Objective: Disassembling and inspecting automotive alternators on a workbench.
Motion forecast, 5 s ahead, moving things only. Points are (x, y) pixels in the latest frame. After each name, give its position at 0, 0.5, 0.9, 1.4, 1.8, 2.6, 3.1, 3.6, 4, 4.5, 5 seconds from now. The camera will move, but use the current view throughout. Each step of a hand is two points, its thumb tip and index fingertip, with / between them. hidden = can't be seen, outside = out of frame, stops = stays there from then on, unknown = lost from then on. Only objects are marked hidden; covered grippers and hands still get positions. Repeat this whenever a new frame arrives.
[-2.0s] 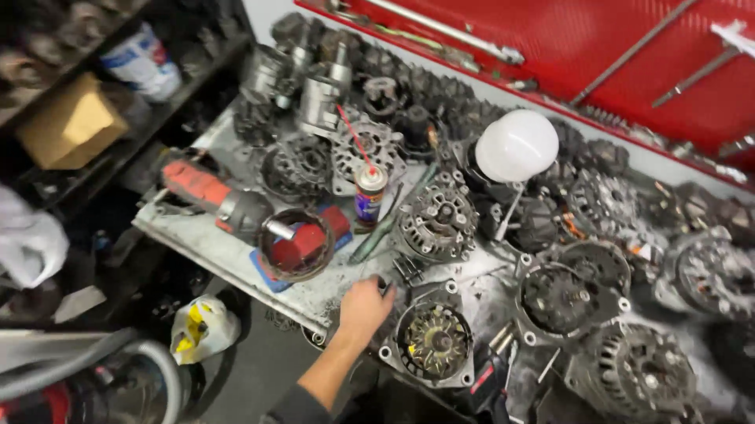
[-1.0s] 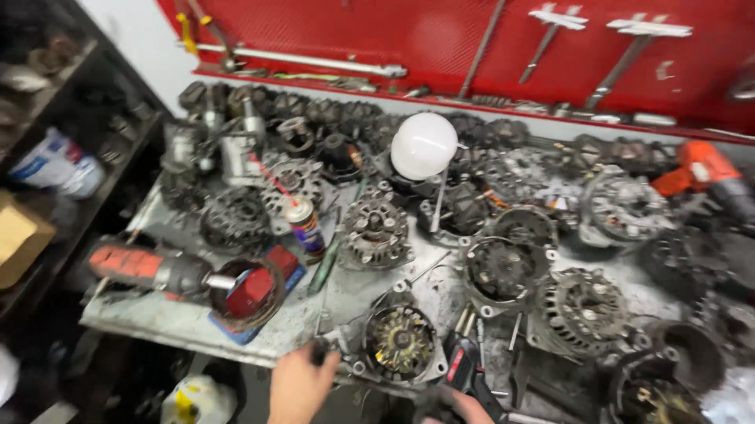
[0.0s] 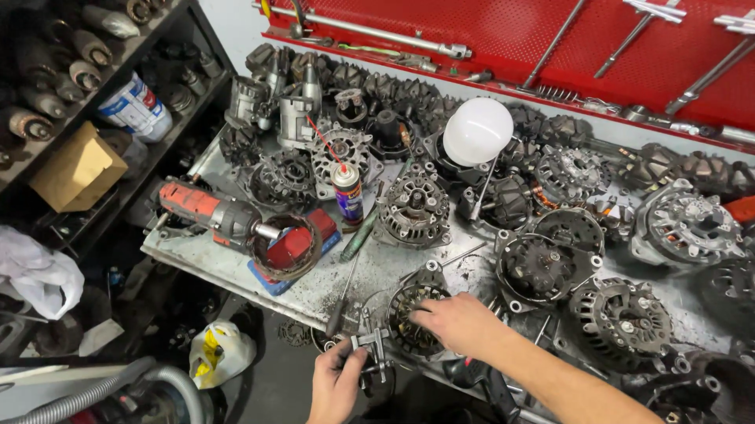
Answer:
small metal bearing puller: (373, 349) (370, 358) (360, 361) (368, 357) (369, 359) (402, 353) (426, 360) (437, 366) (459, 366) (471, 372) (469, 344)
left hand: (360, 353)/(357, 370) (357, 366)/(353, 382) (347, 369)/(351, 380) (354, 365)/(362, 370) (357, 366)/(356, 380) (394, 347)/(396, 339) (416, 350)/(419, 340) (439, 369)/(433, 350) (454, 370)/(458, 349) (462, 356)/(468, 349) (463, 327)/(465, 320)
right hand: (435, 323)/(419, 315) (425, 328)/(418, 320) (433, 328)/(418, 297) (431, 324)/(418, 308) (420, 322)/(413, 288) (423, 381)/(418, 367) (450, 378)/(448, 364) (455, 393)/(462, 364) (486, 401)/(482, 392) (491, 414)/(490, 394) (478, 372)/(481, 361)

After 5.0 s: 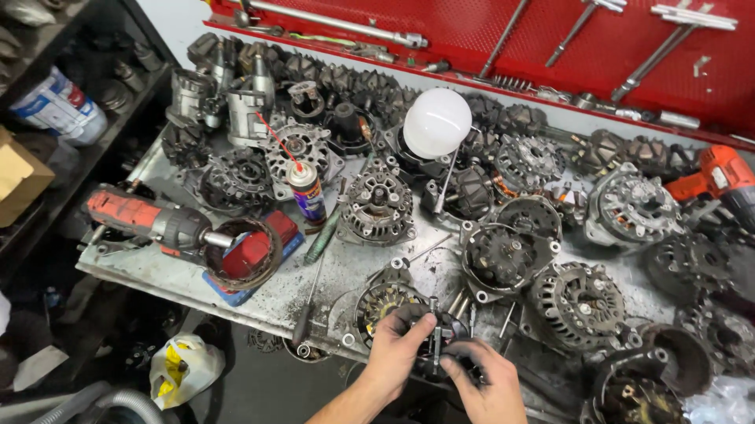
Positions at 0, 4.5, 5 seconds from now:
small metal bearing puller: (435, 339) (368, 362) (376, 354)
left hand: (429, 323)/(432, 315) (377, 340)/(379, 331) (372, 331)/(376, 324)

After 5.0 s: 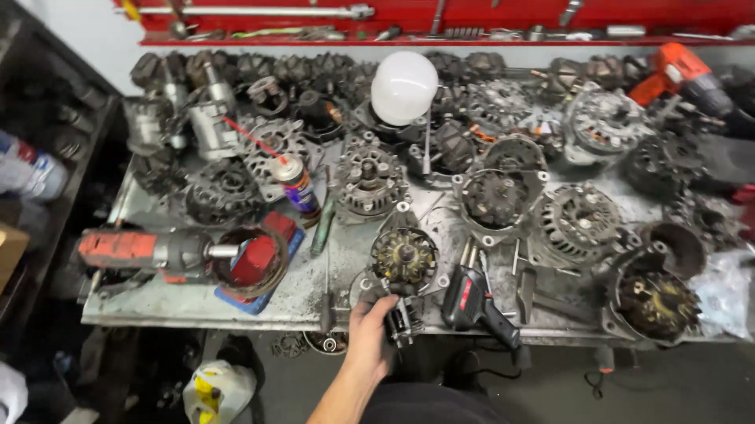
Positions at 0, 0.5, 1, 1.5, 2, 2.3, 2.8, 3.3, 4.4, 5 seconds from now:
small metal bearing puller: (400, 320) (404, 304) (433, 313) (454, 321) (472, 323) (477, 316) (442, 276) (408, 249) stops
left hand: (391, 300)/(392, 294) (397, 283)/(402, 278) (413, 325)/(431, 287) (450, 313)/(457, 287) (459, 329)/(475, 293) (482, 326)/(483, 291) (444, 283)/(432, 253) (407, 254)/(410, 244) (387, 256)/(405, 234) (393, 258)/(406, 238)
right hand: (632, 296)/(627, 231) (426, 320)/(428, 309) (456, 342)/(456, 328) (484, 336)/(478, 326) (491, 346)/(488, 330) (502, 335)/(499, 325) (462, 300)/(463, 283) (409, 284)/(424, 253) (404, 266)/(418, 245) (407, 272)/(419, 246)

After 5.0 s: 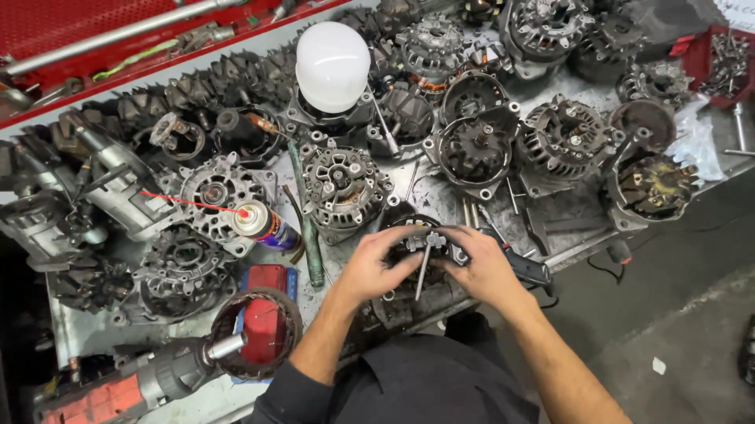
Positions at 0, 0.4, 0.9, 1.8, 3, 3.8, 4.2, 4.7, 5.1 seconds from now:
small metal bearing puller: (427, 244) (421, 247) (417, 246) (415, 240) (403, 237) (444, 253) (460, 245) (465, 263) (438, 247)
left hand: (421, 259)/(424, 232) (417, 248)/(416, 225) (424, 254)/(419, 234) (426, 250)/(422, 228) (432, 259)/(425, 241) (429, 247)/(443, 228) (462, 257)/(470, 242) (468, 265)/(477, 255) (437, 238)/(447, 225)
right hand: (436, 263)/(437, 230) (434, 293)/(427, 271) (456, 269)/(462, 258) (425, 233)/(429, 163) (408, 277)/(410, 242) (468, 211)/(457, 194) (479, 210)/(447, 196) (483, 208)/(477, 163) (484, 209)/(482, 174)

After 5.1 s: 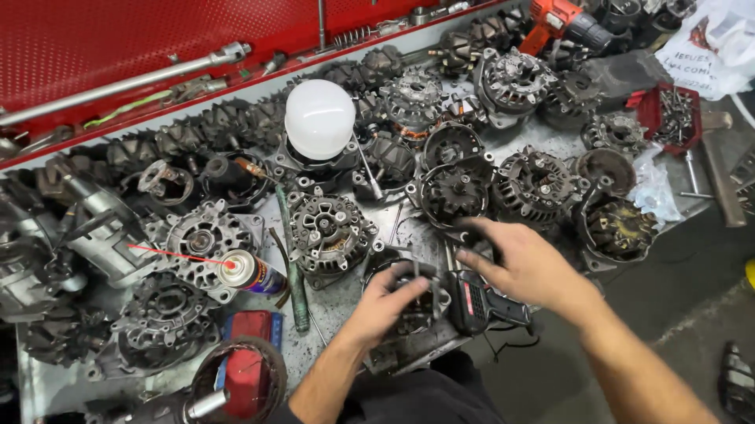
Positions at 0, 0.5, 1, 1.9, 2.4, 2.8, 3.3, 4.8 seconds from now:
small metal bearing puller: (423, 294) (415, 284) (411, 283) (419, 281) (416, 280) (413, 284) (408, 288) (404, 290)
left hand: (422, 286)/(432, 272) (395, 273)/(413, 256) (398, 274)/(406, 257) (403, 297)/(408, 280) (403, 301)/(409, 280) (402, 306)/(402, 287) (403, 307)/(399, 284) (390, 305)/(397, 279)
right hand: (466, 259)/(463, 224) (440, 303)/(438, 300) (430, 301)/(426, 295) (419, 304)/(429, 274) (417, 302)/(422, 274) (427, 301)/(429, 277) (431, 286)/(427, 263) (388, 300)/(444, 307)

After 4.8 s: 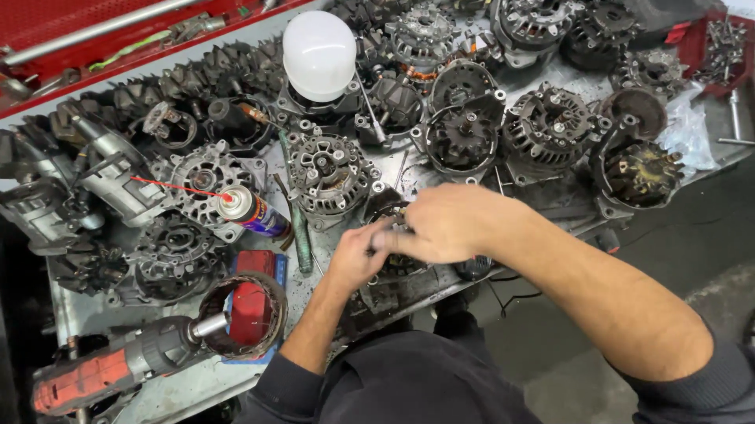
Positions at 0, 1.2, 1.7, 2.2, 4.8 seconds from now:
small metal bearing puller: (398, 228) (400, 233) (410, 223) (397, 224) (506, 275)
black soldering gun with red label: (472, 264) (472, 264) (472, 264) (517, 204) (502, 230)
left hand: (388, 248)/(395, 222) (394, 246)/(395, 224) (406, 238)/(406, 218) (405, 235)/(395, 228) (496, 303)/(494, 291)
right hand: (374, 226)/(434, 241) (406, 247)/(442, 259) (546, 258)/(559, 254) (534, 261)/(538, 260) (527, 259)/(523, 253)

